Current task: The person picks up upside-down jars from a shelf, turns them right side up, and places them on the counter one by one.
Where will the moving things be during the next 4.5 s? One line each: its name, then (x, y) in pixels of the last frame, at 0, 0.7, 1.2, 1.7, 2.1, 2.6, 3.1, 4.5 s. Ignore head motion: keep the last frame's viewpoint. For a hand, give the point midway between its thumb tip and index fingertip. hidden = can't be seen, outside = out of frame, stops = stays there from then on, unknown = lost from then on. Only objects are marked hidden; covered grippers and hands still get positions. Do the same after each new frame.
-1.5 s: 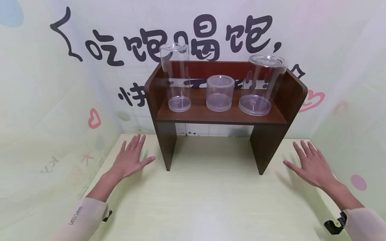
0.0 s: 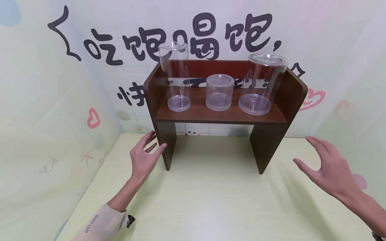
wide clear plastic jar: (261, 84) (261, 84) (261, 84) (261, 84) (261, 84) (261, 84) (261, 84) (268, 94)
right hand: (295, 148) (304, 130) (292, 110) (277, 87) (264, 78) (254, 71) (250, 70) (262, 82)

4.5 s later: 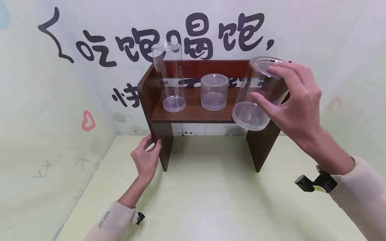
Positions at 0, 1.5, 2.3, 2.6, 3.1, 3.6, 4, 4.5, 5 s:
wide clear plastic jar: (261, 93) (243, 141) (225, 153) (222, 157) (220, 157) (213, 160) (203, 161) (192, 161) (180, 163)
left hand: (153, 137) (153, 137) (157, 145) (182, 156) (198, 164) (194, 163) (187, 160) (179, 155) (171, 156)
right hand: (255, 81) (253, 134) (236, 150) (234, 152) (231, 151) (224, 156) (220, 163) (240, 161) (267, 152)

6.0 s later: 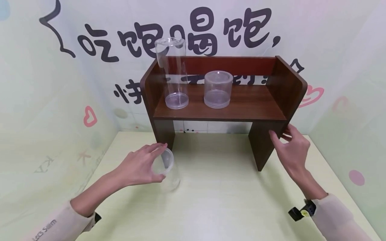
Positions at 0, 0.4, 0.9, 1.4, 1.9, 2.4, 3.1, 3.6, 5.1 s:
wide clear plastic jar: (165, 170) (161, 173) (158, 175) stops
left hand: (161, 160) (159, 163) (157, 166) (161, 165) (167, 147) (169, 114) (168, 69) (166, 52) (157, 46)

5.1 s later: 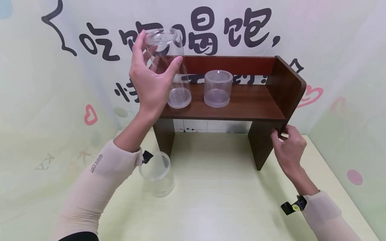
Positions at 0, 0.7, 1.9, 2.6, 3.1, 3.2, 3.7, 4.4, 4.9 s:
tall narrow clear plastic jar: (171, 68) (171, 82) (204, 132) (222, 142) (225, 147) (226, 147) (231, 150) (242, 153) (251, 153)
left hand: (158, 45) (149, 62) (176, 116) (190, 129) (194, 134) (194, 135) (192, 137) (149, 128) (150, 120)
right hand: (273, 129) (273, 129) (282, 133) (245, 156) (241, 161) (242, 161) (249, 161) (261, 159) (268, 154)

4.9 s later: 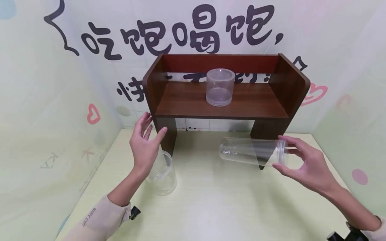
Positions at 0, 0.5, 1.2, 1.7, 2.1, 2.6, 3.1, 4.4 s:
tall narrow clear plastic jar: (254, 152) (265, 158) (276, 166) (280, 169) stops
right hand: (271, 153) (273, 154) (275, 158) (276, 157) (278, 157) (278, 151) (266, 128) (226, 84)

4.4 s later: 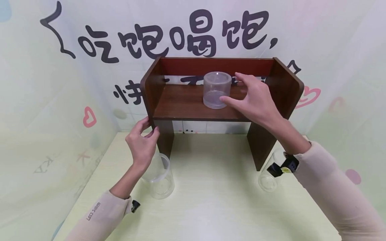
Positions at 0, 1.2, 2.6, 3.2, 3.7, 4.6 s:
short clear plastic jar: (217, 90) (218, 90) (236, 108) (245, 129) (239, 141) (228, 146)
left hand: (150, 121) (150, 121) (150, 121) (150, 121) (150, 122) (204, 148)
right hand: (223, 87) (212, 80) (233, 99) (244, 123) (241, 136) (235, 142)

